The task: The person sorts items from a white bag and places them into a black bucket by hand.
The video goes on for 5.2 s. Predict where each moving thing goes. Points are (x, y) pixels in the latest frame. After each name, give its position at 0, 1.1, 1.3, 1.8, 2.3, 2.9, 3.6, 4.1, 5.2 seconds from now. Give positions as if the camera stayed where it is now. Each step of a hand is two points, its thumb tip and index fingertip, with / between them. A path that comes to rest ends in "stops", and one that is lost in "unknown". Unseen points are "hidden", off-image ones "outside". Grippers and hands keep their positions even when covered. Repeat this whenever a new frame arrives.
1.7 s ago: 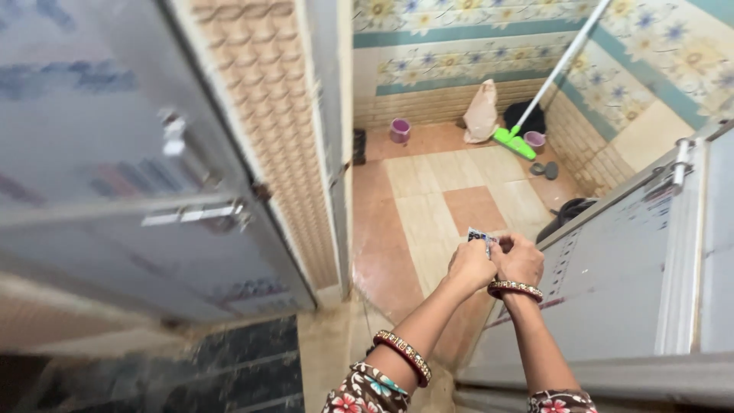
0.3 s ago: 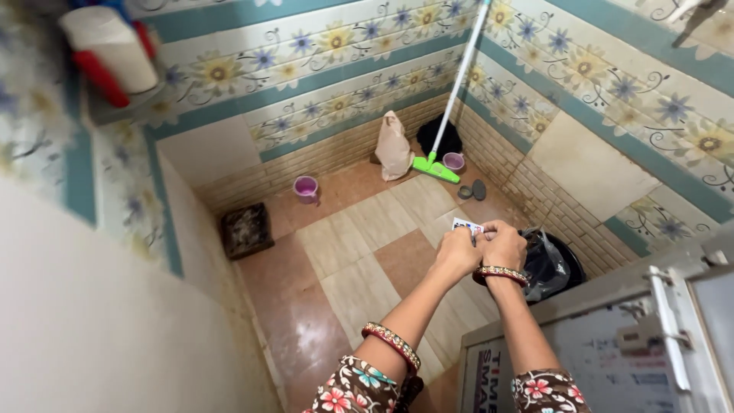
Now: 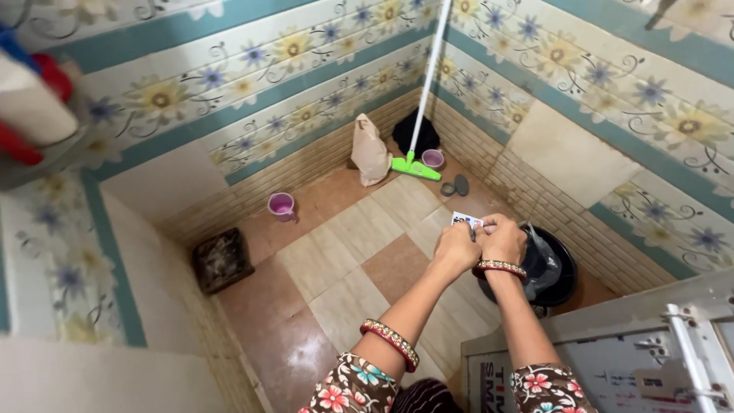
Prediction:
small white and blue printed wrapper: (466, 220) (557, 200) (563, 206) hidden hidden hidden hidden hidden hidden
left hand: (478, 237)/(468, 238) (563, 199)/(549, 204) (568, 205)/(556, 207) (567, 216)/(562, 215) (562, 216)/(556, 215) (515, 236)/(521, 239) outside outside outside
right hand: (477, 229)/(482, 225) (561, 205)/(565, 206) (569, 211)/(572, 213) (573, 216)/(579, 216) (566, 218)/(571, 219) (530, 241)/(534, 245) outside outside outside

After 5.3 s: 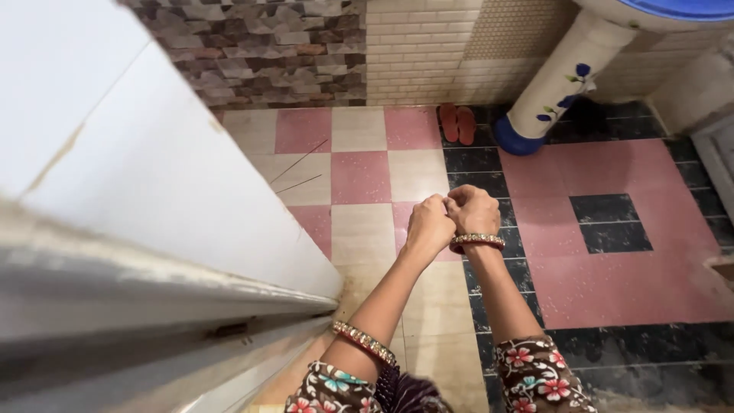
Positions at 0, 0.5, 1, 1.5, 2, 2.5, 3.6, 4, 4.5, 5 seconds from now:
small white and blue sachet: hidden (153, 190) (153, 190) (153, 190) (153, 190) (153, 190) (153, 190) (153, 190) (143, 244) (102, 199)
left hand: (448, 214)/(446, 206) (381, 154)/(380, 145) (339, 102)/(336, 99) (281, 67)/(276, 64) (223, 72)/(218, 70) (192, 78)/(188, 82) (160, 218)/(156, 222) (166, 233)/(163, 237) (166, 236)/(160, 240) (124, 196)/(124, 195)
right hand: (447, 199)/(452, 196) (381, 142)/(385, 137) (332, 93)/(336, 90) (273, 59)/(272, 54) (218, 66)/(219, 62) (182, 82)/(181, 78) (157, 218)/(153, 215) (166, 234)/(149, 235) (159, 236)/(160, 234) (133, 190)/(132, 190)

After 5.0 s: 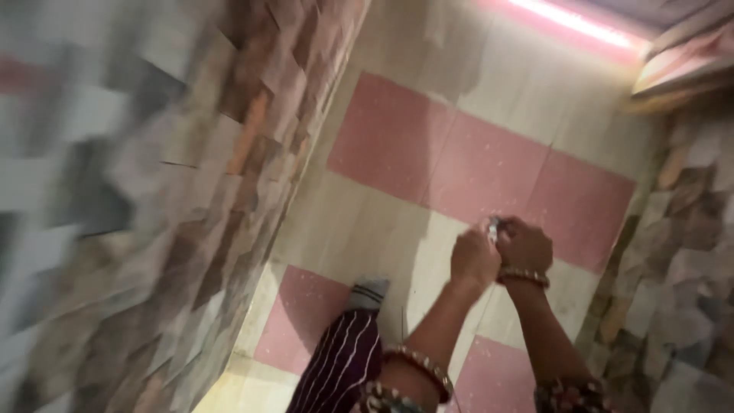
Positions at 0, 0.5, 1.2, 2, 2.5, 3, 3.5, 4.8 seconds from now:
left hand: (493, 231)/(495, 225) outside unknown
right hand: (501, 227)/(503, 222) outside unknown

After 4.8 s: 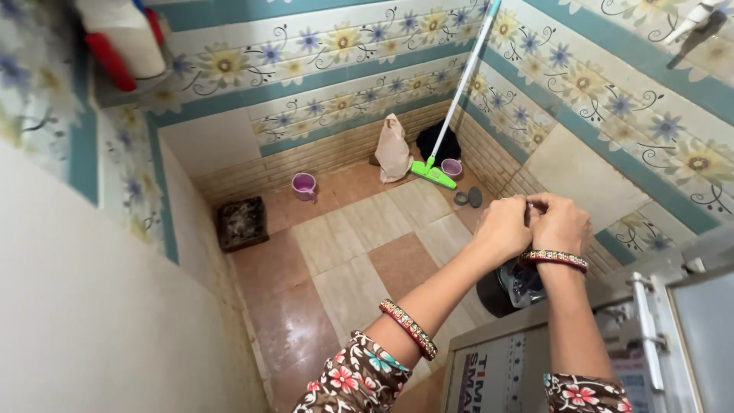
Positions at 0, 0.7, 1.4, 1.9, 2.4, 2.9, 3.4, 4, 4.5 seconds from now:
small white and blue sachet: (533, 209) (561, 152) hidden hidden hidden hidden hidden hidden hidden
left hand: (534, 212)/(526, 211) (557, 156)/(552, 155) (585, 181)/(589, 179) (580, 202)/(581, 202) (580, 208)/(581, 208) (594, 194)/(594, 196) (563, 208)/(573, 211) (534, 285)/(545, 295) outside
right hand: (532, 205)/(533, 200) (559, 153)/(560, 148) (594, 177)/(594, 176) (589, 204)/(587, 204) (588, 207)/(588, 208) (599, 196)/(600, 198) (579, 212)/(583, 217) (545, 304)/(554, 311) outside

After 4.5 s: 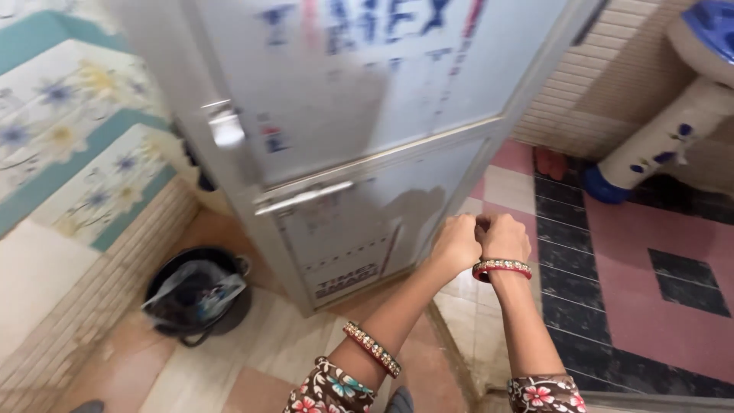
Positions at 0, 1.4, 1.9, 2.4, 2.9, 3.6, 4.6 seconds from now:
left hand: (469, 243)/(478, 236) (653, 168)/(654, 161) (629, 141)/(628, 135) (559, 116)/(560, 111) (493, 92)/(492, 87) (437, 67)/(432, 63) (355, 115)/(353, 113)
right hand: (478, 228)/(479, 219) (658, 157)/(662, 153) (628, 137)/(630, 135) (559, 111)/(559, 109) (492, 84)/(491, 83) (435, 60)/(433, 60) (351, 112)/(349, 112)

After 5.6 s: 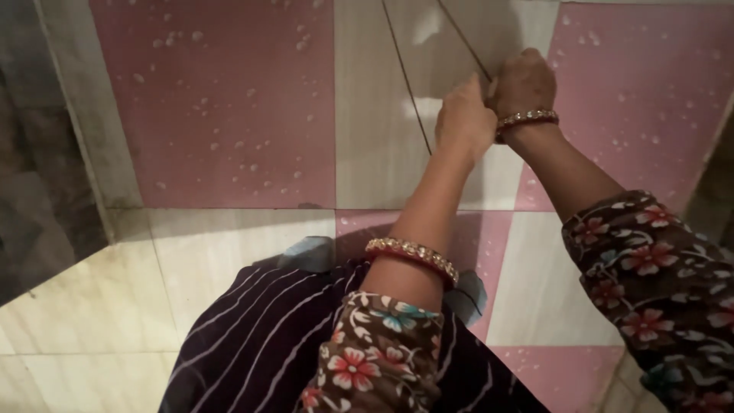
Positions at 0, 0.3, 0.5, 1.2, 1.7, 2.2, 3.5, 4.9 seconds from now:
long thin brown stick: (474, 54) (474, 54) (474, 54) (464, 68) outside hidden hidden hidden
left hand: (478, 106)/(473, 73) (473, 116)/(480, 91) (472, 119)/(475, 103) (478, 122)/(479, 109) (664, 110)/(650, 114) unknown
right hand: (496, 83)/(512, 77) (488, 87)/(505, 88) (488, 93)/(494, 94) (486, 94)/(498, 92) (626, 94)/(632, 102) unknown

